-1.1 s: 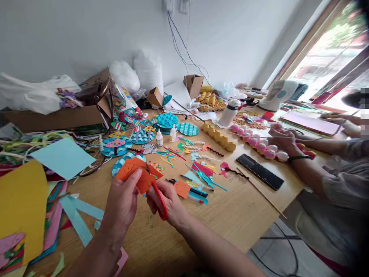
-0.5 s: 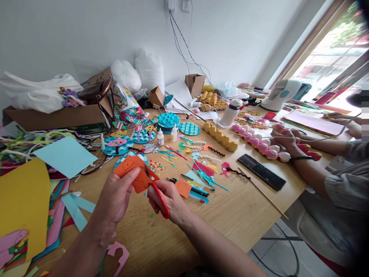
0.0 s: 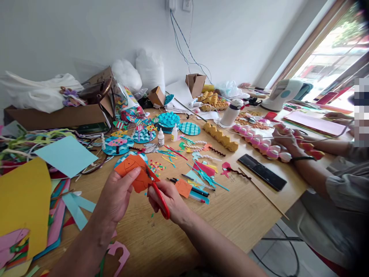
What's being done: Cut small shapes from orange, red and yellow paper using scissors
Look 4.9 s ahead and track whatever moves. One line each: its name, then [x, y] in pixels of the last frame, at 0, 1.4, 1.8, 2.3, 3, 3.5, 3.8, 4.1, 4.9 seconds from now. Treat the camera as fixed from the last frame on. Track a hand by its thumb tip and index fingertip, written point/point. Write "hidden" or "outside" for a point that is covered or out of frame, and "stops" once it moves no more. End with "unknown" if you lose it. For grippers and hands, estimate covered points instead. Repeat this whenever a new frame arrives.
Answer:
orange paper with drawn outline: [134, 171] [132, 171] [132, 171] [133, 171] [130, 171] [130, 171] [129, 171] stops
left hand: [144, 167]/[143, 164] [143, 167]/[141, 165] [143, 167]/[142, 163] [143, 166]/[142, 163] [140, 166]/[140, 163] [140, 168]/[140, 166] [140, 167]/[140, 164] [140, 167]/[140, 166] [136, 168]/[138, 171]
right hand: [144, 188]/[152, 201] [142, 190]/[153, 201] [144, 191]/[153, 202] [143, 190]/[153, 198] [143, 191]/[153, 201] [143, 194]/[153, 202] [142, 192]/[152, 202] [142, 192]/[152, 202] [140, 194]/[154, 205]

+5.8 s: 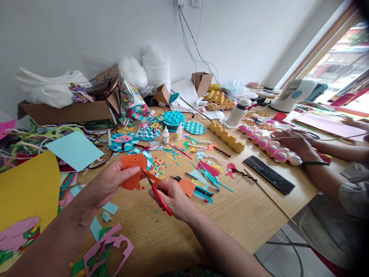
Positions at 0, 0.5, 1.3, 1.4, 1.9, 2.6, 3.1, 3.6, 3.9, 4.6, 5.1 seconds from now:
orange paper with drawn outline: [133, 169] [134, 170] [139, 171] [140, 171] [140, 171] [141, 172] [142, 173] [144, 173] [145, 173] [144, 174] [143, 175]
left hand: [143, 167]/[145, 166] [144, 164]/[144, 166] [151, 166]/[147, 166] [151, 167]/[148, 165] [150, 165]/[147, 163] [152, 166]/[148, 163] [152, 166]/[151, 164] [153, 166]/[151, 163] [154, 166]/[152, 164] [153, 167]/[151, 164] [150, 165]/[149, 164]
right hand: [145, 192]/[159, 202] [145, 190]/[157, 200] [152, 187]/[155, 198] [151, 187]/[156, 197] [151, 186]/[155, 197] [148, 188]/[155, 197] [151, 185]/[157, 197] [154, 185]/[155, 194] [154, 184]/[155, 193] [149, 186]/[157, 195] [147, 189]/[156, 195]

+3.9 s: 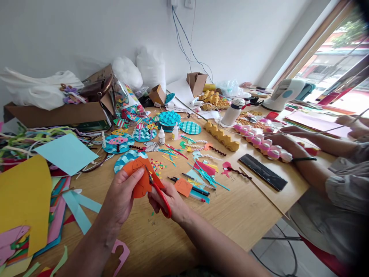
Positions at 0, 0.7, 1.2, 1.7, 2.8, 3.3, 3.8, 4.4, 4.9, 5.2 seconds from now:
orange paper with drawn outline: [140, 175] [139, 176] [137, 177] [139, 179] [137, 180] [137, 182] [136, 183] [136, 187] [136, 188] [135, 191]
left hand: [148, 168]/[147, 166] [148, 169]/[145, 166] [144, 167]/[144, 166] [145, 170]/[145, 169] [144, 170]/[143, 169] [145, 171]/[145, 172] [143, 169]/[142, 171] [143, 173]/[143, 174] [143, 173]/[141, 177] [144, 175]/[140, 180]
right hand: [148, 187]/[150, 195] [143, 189]/[152, 198] [142, 191]/[151, 197] [142, 188]/[151, 197] [142, 190]/[151, 199] stops

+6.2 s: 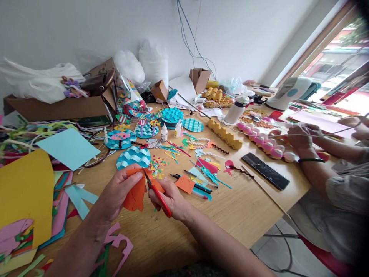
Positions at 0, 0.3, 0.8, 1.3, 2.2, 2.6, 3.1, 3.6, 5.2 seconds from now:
red-handled scissors: [157, 192] [157, 193] [156, 196] [155, 198] [155, 199] [154, 199] [154, 199] [154, 199] [160, 158]
orange paper with drawn outline: [135, 190] [135, 192] [129, 194] [123, 199] [119, 199] [116, 200] [118, 200] [115, 200] [125, 168]
left hand: [146, 172]/[143, 176] [147, 174]/[144, 179] [143, 177]/[138, 181] [140, 181]/[135, 186] [139, 182]/[136, 186] [138, 183]/[133, 189] [140, 185]/[137, 191] [137, 186]/[135, 189] unknown
right hand: [145, 191]/[155, 199] [145, 191]/[155, 198] [143, 193]/[158, 203] [143, 198]/[155, 205] [142, 200]/[157, 205] [142, 202]/[156, 204] [142, 200]/[155, 204] [141, 205]/[155, 204] [142, 167]/[151, 161]

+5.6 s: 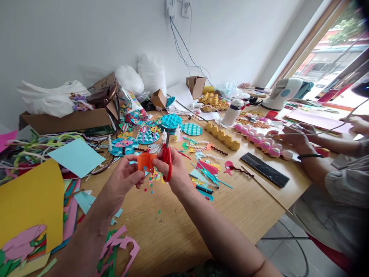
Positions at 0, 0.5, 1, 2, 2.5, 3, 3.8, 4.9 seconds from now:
red-handled scissors: [167, 158] [163, 162] [159, 202] [164, 195] [166, 195] [167, 195] [167, 196] [166, 198]
orange paper with drawn outline: [146, 162] [130, 168] [116, 167] [129, 169] [130, 169] stops
left hand: [144, 169]/[142, 161] [147, 168]/[146, 179] [136, 166]/[138, 171] [149, 168]/[147, 170] [151, 168]/[148, 172] [152, 169]/[149, 171] [151, 171]/[152, 173] [151, 173]/[153, 175]
right hand: [152, 160]/[160, 157] [148, 163]/[155, 162] [145, 200]/[158, 211] [148, 191]/[158, 202] [149, 189]/[160, 200] [151, 190]/[163, 201] [150, 192]/[166, 203] [151, 194]/[167, 204]

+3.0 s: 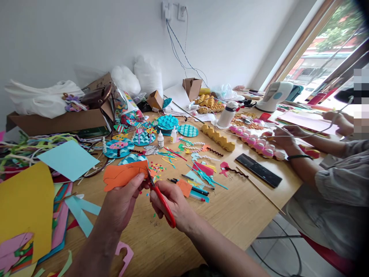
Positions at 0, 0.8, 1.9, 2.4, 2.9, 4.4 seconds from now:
left hand: [145, 172]/[143, 174] [145, 174]/[146, 176] [145, 176]/[147, 178] [146, 176]/[148, 178] [144, 179]/[147, 180] [143, 180]/[146, 182]
right hand: [144, 194]/[157, 205] [144, 196]/[161, 206] [145, 198]/[161, 207] [145, 198]/[162, 207] [145, 200]/[162, 209] [145, 203]/[162, 209]

